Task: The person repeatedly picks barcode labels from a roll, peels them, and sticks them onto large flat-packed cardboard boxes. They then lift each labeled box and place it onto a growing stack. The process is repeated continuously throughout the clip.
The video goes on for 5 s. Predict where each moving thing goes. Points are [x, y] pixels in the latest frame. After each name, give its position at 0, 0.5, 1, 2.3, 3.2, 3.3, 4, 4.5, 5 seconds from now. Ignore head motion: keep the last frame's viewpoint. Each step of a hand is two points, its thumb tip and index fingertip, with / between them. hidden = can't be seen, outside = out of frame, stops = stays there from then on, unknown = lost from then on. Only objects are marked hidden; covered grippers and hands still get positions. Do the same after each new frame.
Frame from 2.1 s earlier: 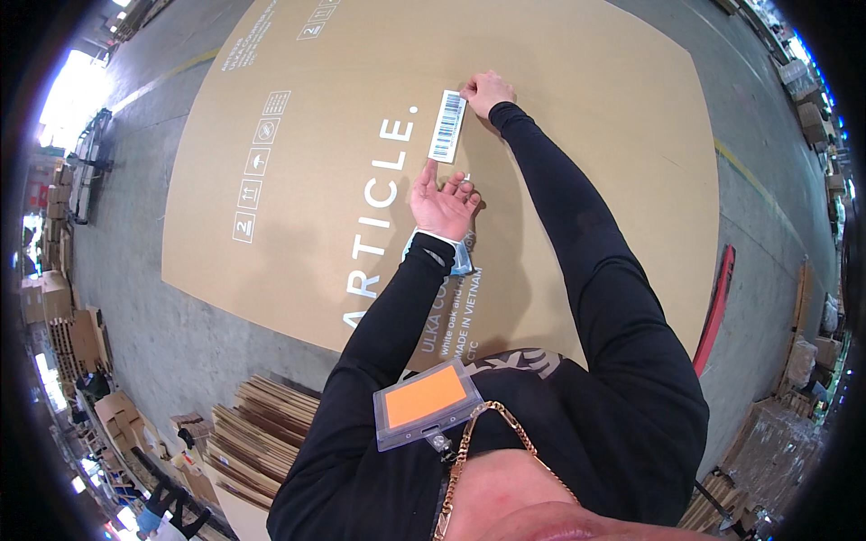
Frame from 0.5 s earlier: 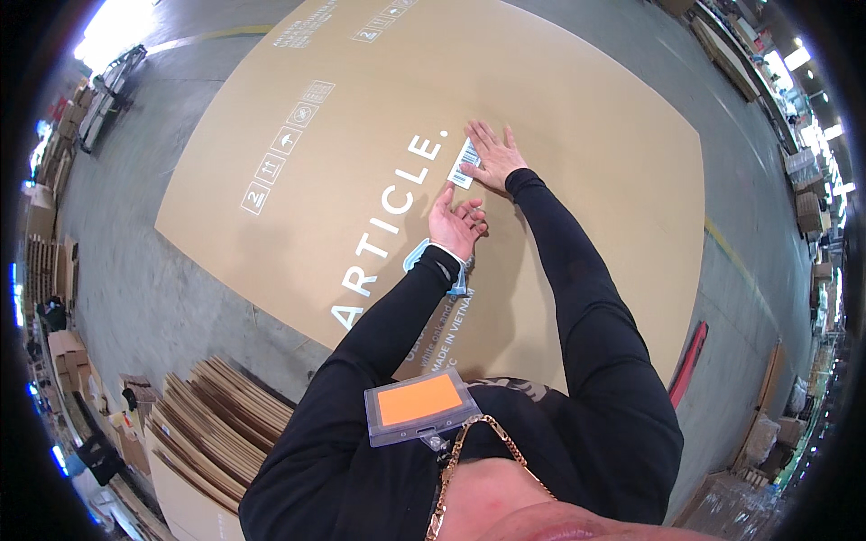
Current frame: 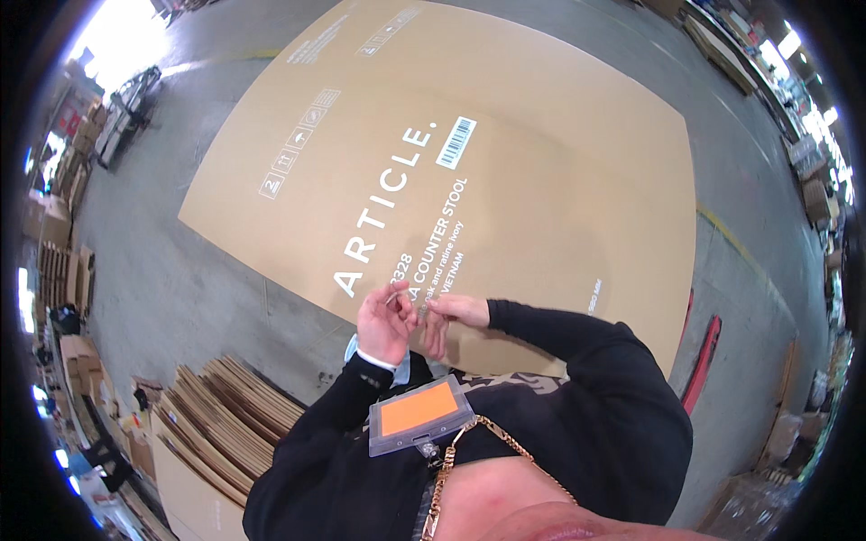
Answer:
white barcode label: hidden hidden hidden [547, 400] [554, 468] [552, 491] [448, 472] [286, 399] [193, 395]
flat-packed cardboard box: [453, 176] [453, 176] [453, 176] [453, 176] [453, 176] [453, 176] [453, 176] [457, 157] [439, 169]
long strip of barcode labels: hidden [548, 421] [548, 421] [564, 418] [572, 418] stops
left hand: [380, 286]/[404, 284] [478, 363]/[468, 374] [518, 419]/[518, 412] [526, 403]/[523, 404] [507, 401]/[506, 389] [508, 420]/[510, 405] [468, 462]/[475, 457] [279, 414]/[272, 405] [193, 422]/[184, 417]
right hand: [429, 301]/[425, 343] [498, 407]/[486, 401] [505, 438]/[499, 435] [528, 409]/[528, 407] [548, 482]/[547, 483] [551, 492]/[547, 495] [486, 446]/[480, 449] [387, 323]/[388, 282] [418, 343]/[401, 313]

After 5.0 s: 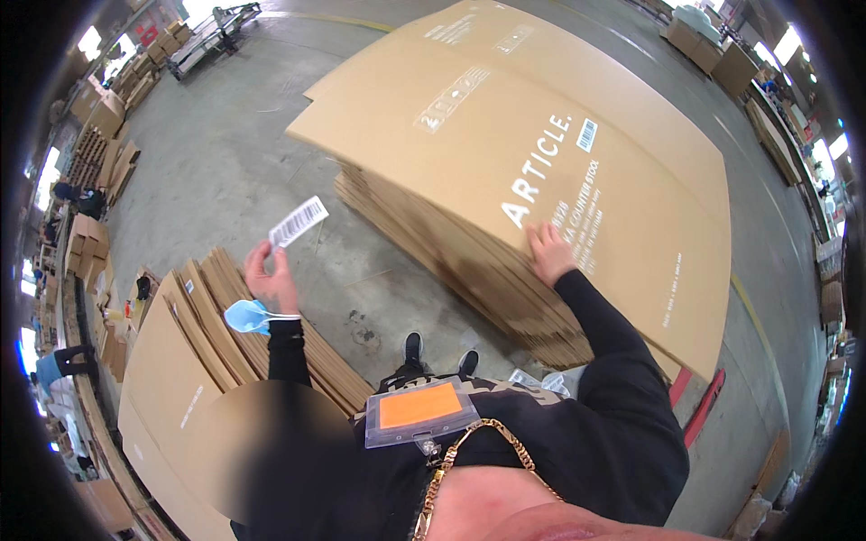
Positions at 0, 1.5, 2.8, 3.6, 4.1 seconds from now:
white barcode label: [298, 222] [361, 182] [461, 153] [419, 50] [418, 51]
flat-packed cardboard box: [555, 156] [557, 214] [588, 230] stops
left hand: [276, 250]/[268, 242] [347, 191]/[350, 183] [407, 156]/[426, 146] [401, 83]/[399, 74] [404, 84]/[400, 82]
right hand: [536, 260]/[533, 227] [392, 307]/[388, 265] [502, 165]/[502, 166] [428, 32]/[433, 31] [420, 31]/[428, 30]

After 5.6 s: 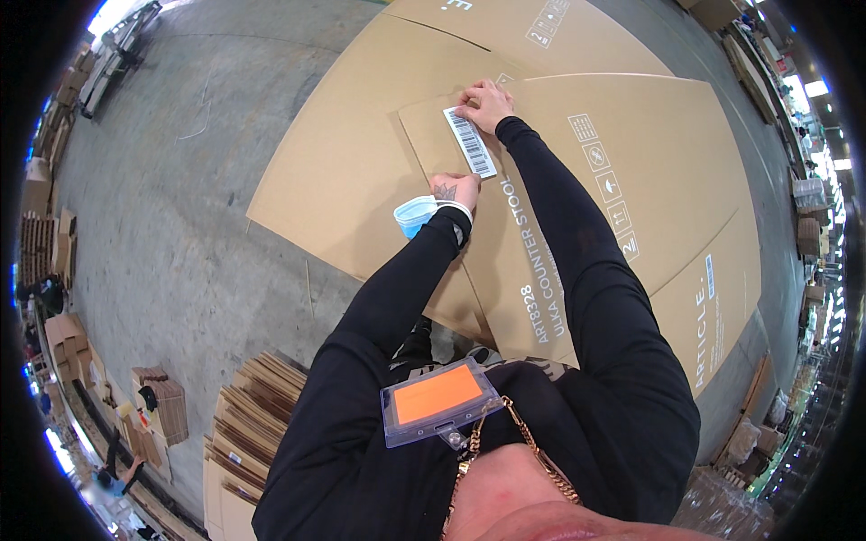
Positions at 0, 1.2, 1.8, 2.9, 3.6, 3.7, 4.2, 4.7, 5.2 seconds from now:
flat-packed cardboard box: [602, 223] [602, 223] [602, 223] [604, 264] [641, 420] [643, 428] outside [801, 410] [712, 327]
left hand: [474, 181]/[472, 186] [471, 182]/[469, 190] [481, 216]/[473, 224] [490, 351]/[477, 359] [570, 484]/[592, 479] [590, 525]/[624, 523] unknown
right hand: [453, 113]/[459, 105] [457, 115]/[474, 85] [455, 111]/[487, 69] [601, 403]/[607, 402] [643, 475]/[643, 466] [658, 492]/[658, 481] unknown

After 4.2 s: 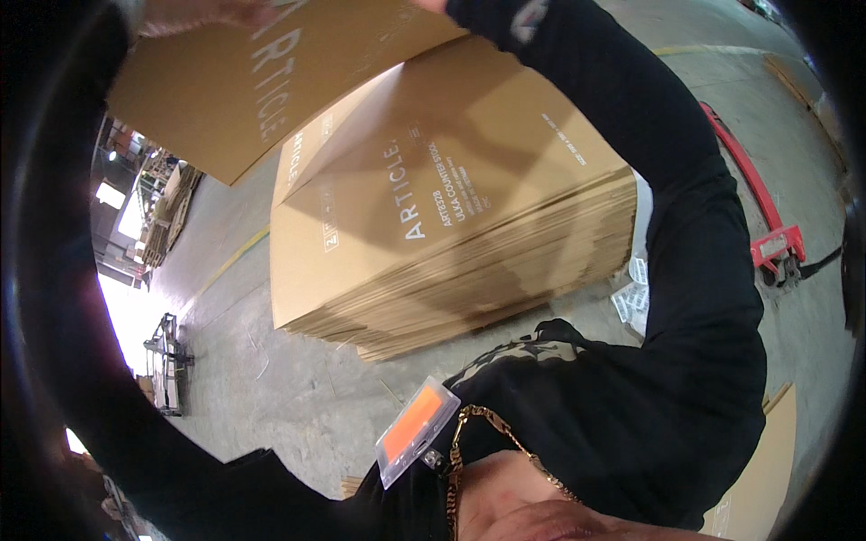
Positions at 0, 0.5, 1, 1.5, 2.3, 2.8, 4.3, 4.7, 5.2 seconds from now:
flat-packed cardboard box: [271, 68] [314, 20] [303, 120] [345, 145] [380, 155] [398, 176] outside outside outside
left hand: [270, 7]/outside [115, 98]/[113, 87] [292, 183]/[273, 133] [413, 129]/[400, 112] [336, 311]/[311, 316] [435, 357]/[435, 361] unknown
right hand: outside [461, 16]/[443, 33] [416, 64]/[397, 80] [396, 127]/[384, 150] [569, 117]/[557, 125] [542, 272]/[544, 286] [465, 232]/[478, 234] [640, 472]/[638, 458] [666, 398]/[674, 395]

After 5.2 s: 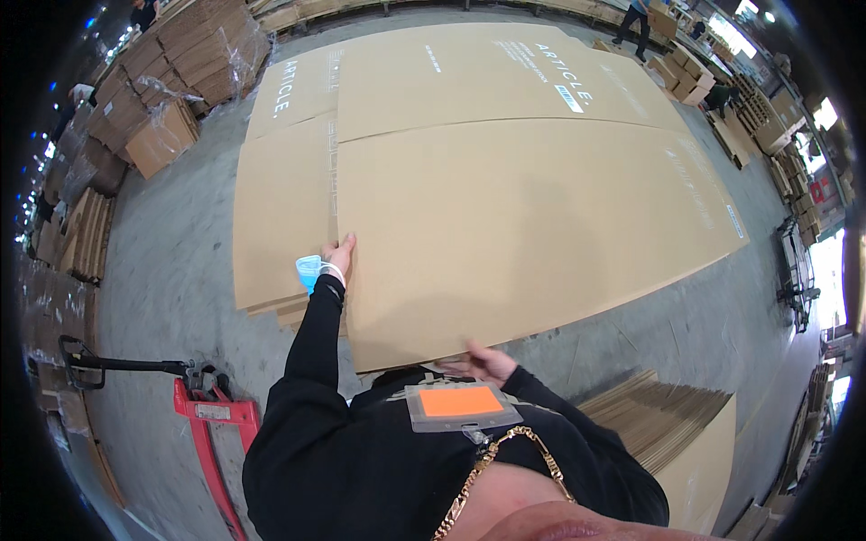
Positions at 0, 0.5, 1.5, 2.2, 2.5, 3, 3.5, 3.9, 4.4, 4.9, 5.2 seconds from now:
flat-packed cardboard box: [514, 189] [512, 179] [455, 157] [259, 227] stops
long strip of barcode labels: outside outside outside outside outside outside [360, 540] outside outside outside outside
flat-packed cardboard box: [704, 467] [704, 467] [704, 467] [704, 467] [704, 467] [704, 467] [704, 467] [704, 467] [704, 467] [704, 467] outside
left hand: [354, 231]/[345, 238] [312, 215]/[304, 222] [256, 194]/[251, 202] [533, 393]/[528, 380] [549, 454]/[554, 449] [491, 481]/[492, 479] [403, 500]/[417, 500] [402, 523]/[404, 524] outside outside outside
right hand: [472, 337]/[451, 334] [592, 292]/[607, 289] [476, 248]/[489, 251] [538, 478]/[538, 476] [500, 526]/[502, 525] [415, 433]/[415, 429] [372, 477]/[366, 476] [378, 503]/[373, 512] [382, 538]/outside outside [385, 539]/outside

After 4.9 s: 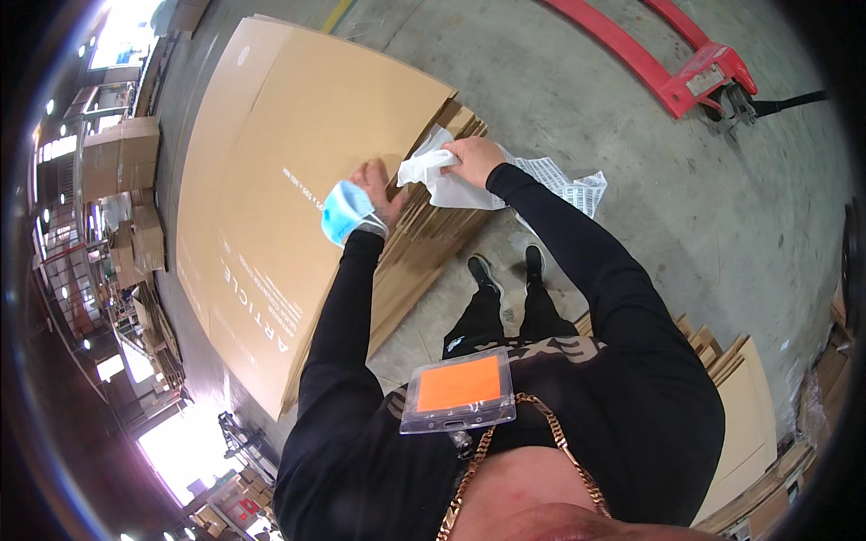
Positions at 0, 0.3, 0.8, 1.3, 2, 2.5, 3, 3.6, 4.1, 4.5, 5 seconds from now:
long strip of barcode labels: [474, 183] [477, 184] [483, 176] [483, 154] [487, 161] [480, 170] [480, 170] [480, 170] [496, 174] stops
flat-packed cardboard box: [277, 196] [282, 183] [276, 177] [287, 172] [289, 180] [289, 182] [283, 194] stops
left hand: [402, 198]/[375, 159] [397, 183]/[385, 145] [385, 190]/[382, 147] [399, 199]/[391, 160] [395, 202]/[383, 160] [393, 203]/[383, 169] [403, 199]/[392, 166] [461, 203]/[457, 203] [459, 192]/[459, 194] [465, 194]/[467, 197] [468, 194]/[467, 196]
right hand: [443, 169]/[440, 155] [452, 171]/[451, 158] [428, 159]/[438, 140] [441, 96]/[453, 78] [413, 142]/[416, 117] [420, 109]/[422, 80] [520, 73]/[520, 70] [504, 227]/[503, 223] [469, 200]/[473, 196] [473, 198]/[475, 193] [477, 194]/[480, 191]

